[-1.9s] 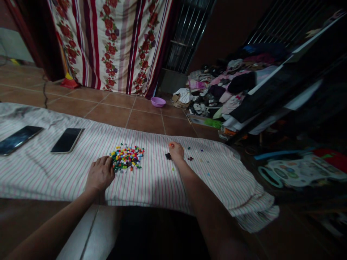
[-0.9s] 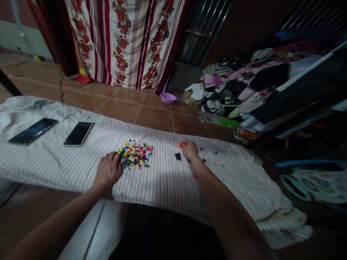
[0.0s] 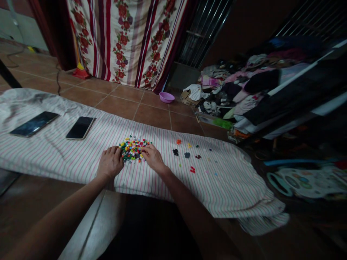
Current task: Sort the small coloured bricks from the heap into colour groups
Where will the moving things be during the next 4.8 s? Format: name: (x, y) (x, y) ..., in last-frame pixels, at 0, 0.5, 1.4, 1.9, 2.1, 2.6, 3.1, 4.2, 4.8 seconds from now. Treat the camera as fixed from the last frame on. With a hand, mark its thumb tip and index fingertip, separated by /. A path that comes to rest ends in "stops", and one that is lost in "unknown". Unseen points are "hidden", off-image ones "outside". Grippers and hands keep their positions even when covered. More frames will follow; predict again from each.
small brown brick: hidden hidden (152, 150) (173, 152) (193, 151) (200, 158) (199, 158) hidden hidden
right hand: (143, 152)/(139, 151) (144, 153)/(141, 152) (155, 150)/(151, 148) (177, 149)/(175, 146) (195, 151)/(193, 148) (204, 161)/(200, 159) (203, 161)/(200, 159) (147, 151)/(142, 150) (146, 151)/(141, 151)

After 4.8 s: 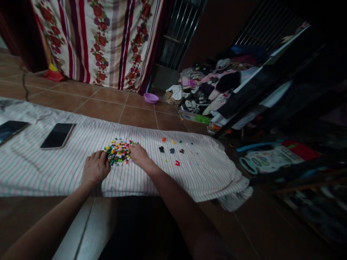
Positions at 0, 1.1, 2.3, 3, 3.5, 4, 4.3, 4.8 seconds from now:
small dark blue brick: hidden (150, 144) (193, 144) stops
small white brick: hidden hidden hidden hidden hidden hidden (135, 144) (153, 145)
right hand: (132, 151)/(128, 152) (151, 145)/(148, 145) (195, 147)/(194, 146) (189, 140)/(187, 139) (145, 147)/(141, 147) (133, 149)/(131, 150) (137, 146)/(135, 146) (156, 147)/(152, 146)

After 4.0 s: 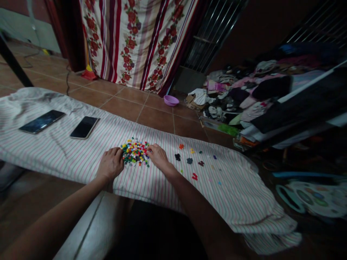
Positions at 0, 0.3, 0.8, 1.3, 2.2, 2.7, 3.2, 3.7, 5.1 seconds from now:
small white brick: hidden (151, 148) (169, 151) (190, 156) (210, 159) (209, 158) hidden hidden hidden
right hand: (148, 152)/(146, 152) (153, 149)/(151, 150) (172, 154)/(168, 152) (193, 158)/(188, 155) (213, 162)/(208, 158) (212, 162)/(208, 156) (203, 154)/(198, 150) (150, 162)/(145, 159) (147, 161)/(144, 159)

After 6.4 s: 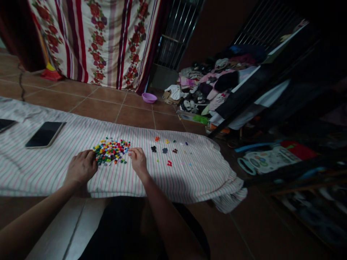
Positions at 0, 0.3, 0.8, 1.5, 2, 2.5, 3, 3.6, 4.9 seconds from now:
small white brick: (128, 152) (129, 151) (161, 143) (183, 144) (182, 144) hidden hidden hidden hidden
right hand: (134, 152)/(127, 151) (132, 152)/(129, 152) (163, 145)/(160, 142) (185, 146)/(182, 145) (185, 146)/(181, 145) (183, 147)/(179, 147) (155, 147)/(151, 148) (118, 160)/(114, 159) (120, 153)/(116, 153)

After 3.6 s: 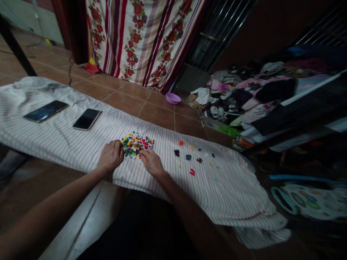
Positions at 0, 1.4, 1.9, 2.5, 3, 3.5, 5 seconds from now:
small white brick: hidden (144, 146) (161, 149) (199, 154) (210, 157) (208, 155) hidden
right hand: (142, 156)/(138, 154) (145, 149)/(142, 149) (163, 151)/(160, 150) (200, 156)/(198, 153) (213, 160)/(208, 157) (210, 159)/(208, 157) (150, 149)/(147, 147)

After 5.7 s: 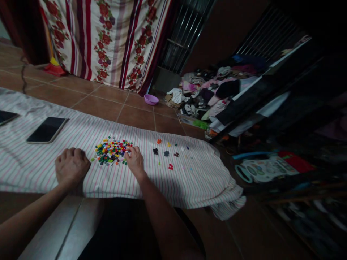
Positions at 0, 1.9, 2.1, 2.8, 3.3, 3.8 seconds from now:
small white brick: (128, 151) hidden (184, 149) hidden hidden hidden

